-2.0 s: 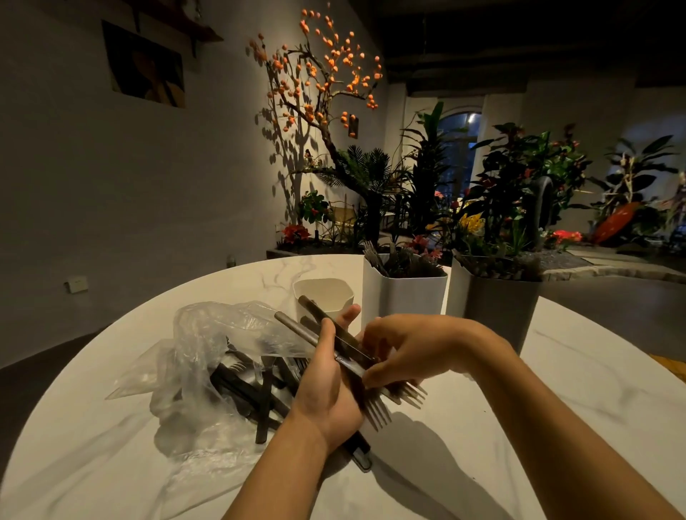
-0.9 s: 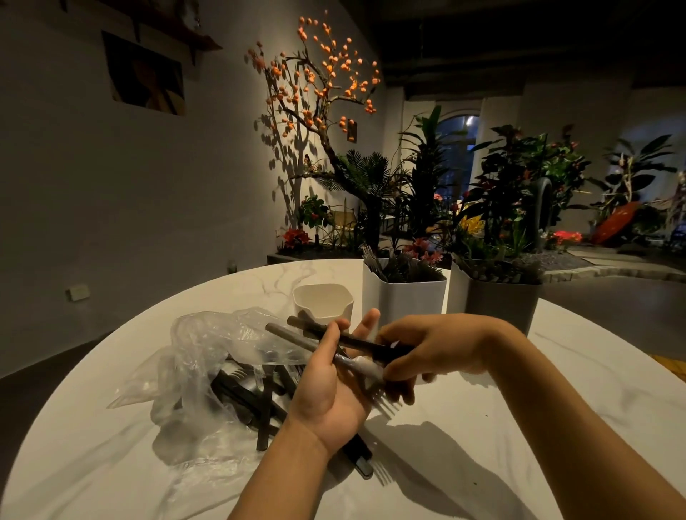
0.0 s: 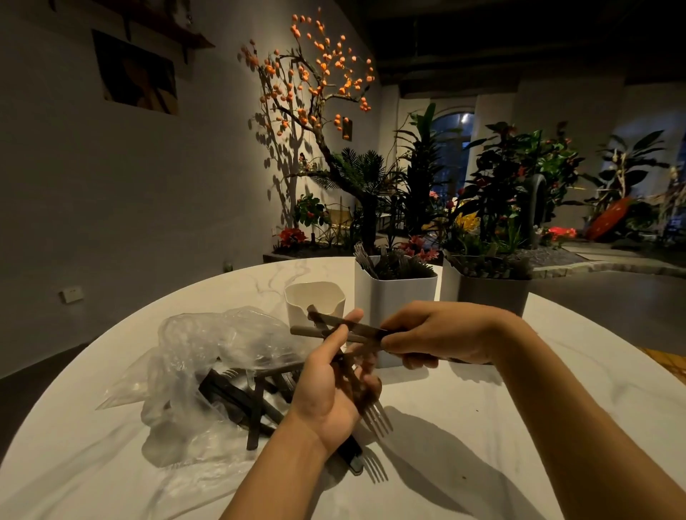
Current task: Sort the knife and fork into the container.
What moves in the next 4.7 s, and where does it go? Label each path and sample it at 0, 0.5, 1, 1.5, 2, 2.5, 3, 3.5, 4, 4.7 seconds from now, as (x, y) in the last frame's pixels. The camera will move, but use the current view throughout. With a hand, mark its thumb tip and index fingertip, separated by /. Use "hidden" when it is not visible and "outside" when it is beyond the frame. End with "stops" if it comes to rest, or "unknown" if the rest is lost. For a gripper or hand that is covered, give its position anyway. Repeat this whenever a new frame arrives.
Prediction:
bunch of black plastic knives: (362, 333) (396, 340) (390, 337) (383, 313) (371, 297) (517, 228) (512, 259) (511, 245) hidden hidden
small bunch of black plastic forks: (352, 381) (336, 375) (330, 373) (325, 372) (328, 372) (321, 368) (328, 374) (329, 374) (329, 374) (325, 350)
left hand: (348, 326)/(366, 314) (338, 313)/(352, 324) (333, 313)/(350, 321) (318, 305)/(337, 310) (316, 311)/(331, 313) (304, 312)/(328, 325) (318, 317)/(334, 329) (322, 317)/(342, 332) (319, 317)/(338, 334) (299, 314)/(336, 312)
right hand: (383, 342)/(379, 356) (427, 348)/(423, 355) (412, 344)/(406, 353) (412, 318)/(391, 305) (374, 311)/(363, 302) (507, 217)/(502, 225) (487, 258)/(493, 269) (502, 249)/(510, 233) (441, 221)/(439, 228) (344, 357)/(335, 350)

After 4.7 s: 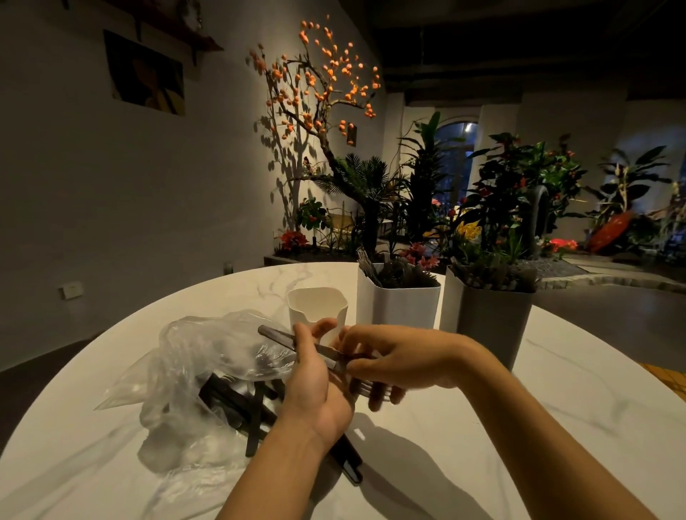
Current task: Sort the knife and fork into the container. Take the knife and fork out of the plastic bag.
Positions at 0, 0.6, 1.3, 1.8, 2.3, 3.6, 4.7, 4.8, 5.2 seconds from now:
small bunch of black plastic forks: (327, 357) (384, 341) (359, 301) (466, 237) (447, 252) (430, 249) (397, 264) hidden hidden
left hand: (302, 320)/(339, 319) (347, 322)/(356, 345) (336, 326)/(338, 334) (346, 325)/(366, 337) (337, 326)/(363, 340) (333, 325)/(365, 343) (334, 326)/(364, 343) (335, 325)/(365, 342) (340, 304)/(359, 323)
right hand: (346, 365)/(337, 358) (425, 333)/(402, 320) (369, 284)/(360, 277) (450, 236)/(444, 245) (429, 236)/(425, 250) (414, 245)/(419, 277) (396, 270)/(405, 244) (397, 269)/(415, 229) (379, 260)/(379, 233)

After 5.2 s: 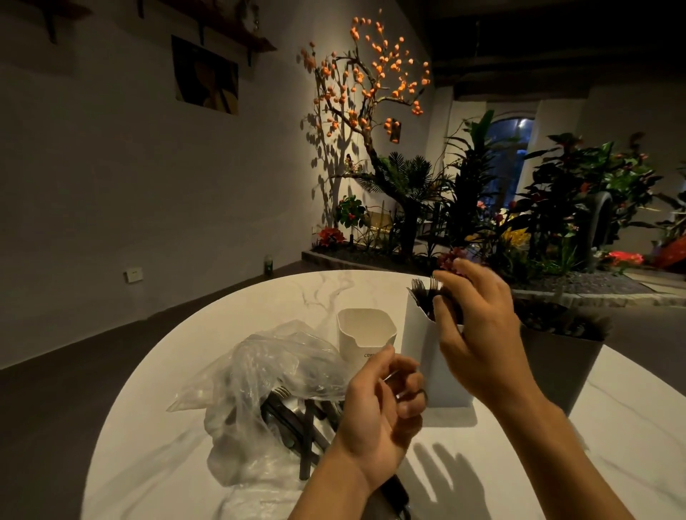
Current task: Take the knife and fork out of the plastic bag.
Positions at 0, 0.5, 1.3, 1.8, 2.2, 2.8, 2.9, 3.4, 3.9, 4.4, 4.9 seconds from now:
clear plastic bag: (257, 405) (245, 447) (267, 441) (271, 413) (267, 413) (263, 409) (262, 409) (256, 411) (252, 408) (251, 418) (271, 404)
large bunch of black plastic cutlery: (297, 426) (297, 426) (310, 426) (299, 398) (290, 396) (290, 406) (289, 406) (294, 401) (293, 385) (327, 393) (397, 424)
left hand: (397, 344)/(416, 367) (336, 393)/(324, 391) (291, 349)/(313, 306) (282, 328)/(278, 336) (276, 337)/(269, 351) (271, 330)/(267, 346) (270, 329)/(266, 346) (268, 328)/(266, 340) (258, 321)/(255, 334) (255, 323)/(254, 337) (277, 293)/(268, 287)
right hand: (438, 300)/(438, 271) (354, 438)/(371, 432) (353, 396)/(345, 393) (281, 407)/(323, 388) (280, 425)/(310, 369) (277, 391)/(294, 360) (272, 393)/(295, 357) (270, 386)/(282, 357) (300, 375)/(295, 359) (327, 402)/(317, 391) (382, 424)/(363, 404)

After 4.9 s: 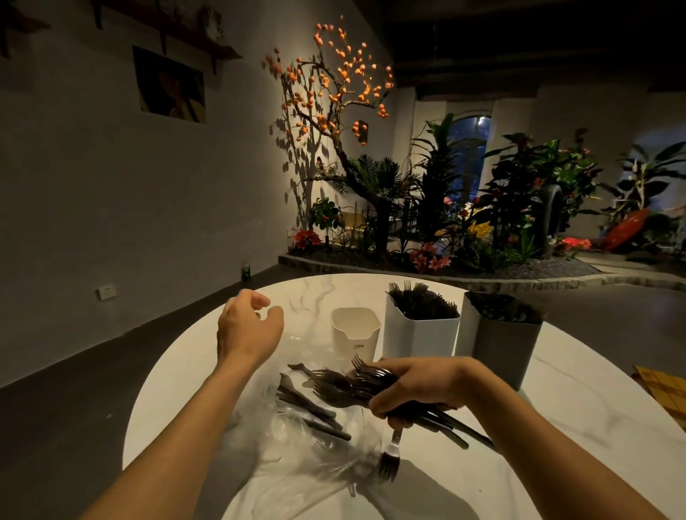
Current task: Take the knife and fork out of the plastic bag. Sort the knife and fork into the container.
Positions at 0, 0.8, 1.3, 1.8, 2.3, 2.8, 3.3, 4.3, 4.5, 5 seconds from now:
large bunch of black plastic cutlery: (386, 399) (408, 362) (400, 358) (406, 362) (394, 379) (403, 367) (408, 375) (409, 399) (408, 394) (398, 393)
pair of black plastic forks: hidden hidden hidden hidden hidden hidden hidden (432, 379) (444, 360) (481, 268)
black plastic fork: hidden hidden hidden hidden hidden hidden (394, 332) (385, 344) (386, 342) (375, 345)
left hand: (275, 306)/(267, 301) (405, 307)/(413, 323) (438, 351)/(402, 315) (417, 332)/(408, 322) (391, 337)/(380, 332) (405, 328)/(404, 334) (428, 362)/(429, 373) (426, 370)/(437, 369) (429, 367)/(439, 376) (418, 366)/(421, 378)
right hand: (373, 406)/(356, 392) (395, 366)/(391, 319) (388, 368)/(390, 327) (400, 367)/(415, 319) (445, 354)/(430, 353) (446, 377)/(427, 379) (430, 357)/(416, 366) (432, 352)/(428, 353) (444, 332)/(441, 330) (491, 250)/(483, 246)

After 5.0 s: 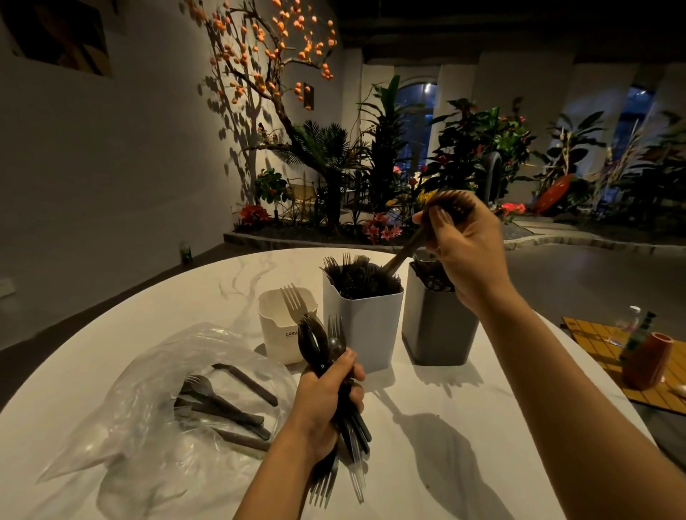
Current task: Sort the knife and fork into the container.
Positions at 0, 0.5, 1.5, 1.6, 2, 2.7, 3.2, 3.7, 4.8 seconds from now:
pair of black plastic forks: (423, 234) (407, 234) hidden hidden hidden hidden hidden hidden hidden
black plastic fork: (339, 354) (336, 353) (342, 346) (343, 346) (364, 314) (373, 279) hidden hidden hidden
black plastic fork: (307, 332) (303, 330) (309, 325) (310, 326) (306, 328) (305, 327) (315, 333) (330, 340) (408, 219)
left hand: (358, 352)/(361, 366) (356, 353)/(357, 364) (357, 351)/(363, 352) (356, 355)/(363, 357) (356, 354)/(361, 350) (354, 357)/(361, 347) (351, 365)/(356, 369) (350, 345)/(360, 347) (351, 351)/(351, 360)
right hand: (435, 211)/(426, 207) (410, 215)/(406, 215) (360, 277)/(372, 300) (338, 305)/(361, 329) (371, 272)/(366, 276) (361, 286)/(361, 281) (295, 352)/(313, 318) (330, 318)/(330, 317) (404, 202)/(410, 193)

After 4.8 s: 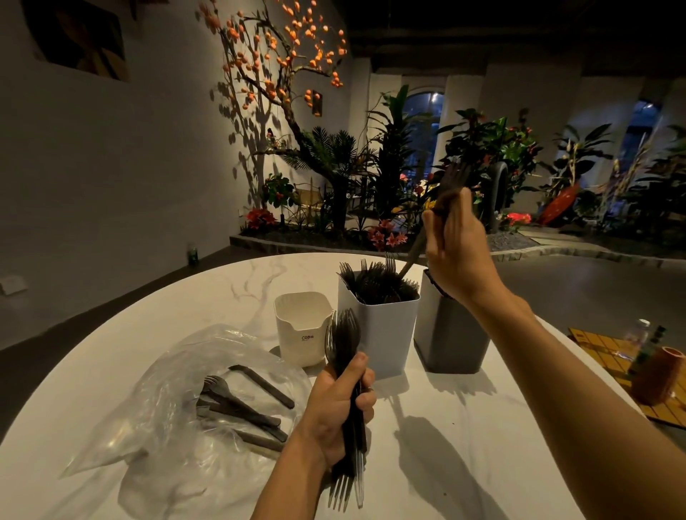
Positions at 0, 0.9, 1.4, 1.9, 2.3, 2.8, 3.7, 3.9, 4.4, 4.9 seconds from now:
large bunch of black plastic cutlery: (348, 388) (348, 389) (350, 394) (350, 398) (345, 398) (343, 400) stops
few black plastic forks: hidden (346, 354) (349, 356) (362, 352) (361, 352) (370, 358) (431, 233) (414, 249) (399, 262) (391, 270)
left hand: (369, 356)/(368, 365) (367, 354)/(367, 365) (370, 355)/(376, 356) (361, 348)/(380, 354) (363, 352)/(374, 356) (364, 352)/(375, 358) (354, 352)/(357, 354) stops
right hand: (425, 211)/(432, 202) (378, 269)/(378, 265) (339, 331)/(363, 339) (358, 320)/(352, 324) (367, 317)/(356, 319) (373, 323)/(360, 324) (443, 209)/(440, 206) (421, 229)/(417, 224) (393, 253)/(395, 257) (376, 270)/(389, 222)

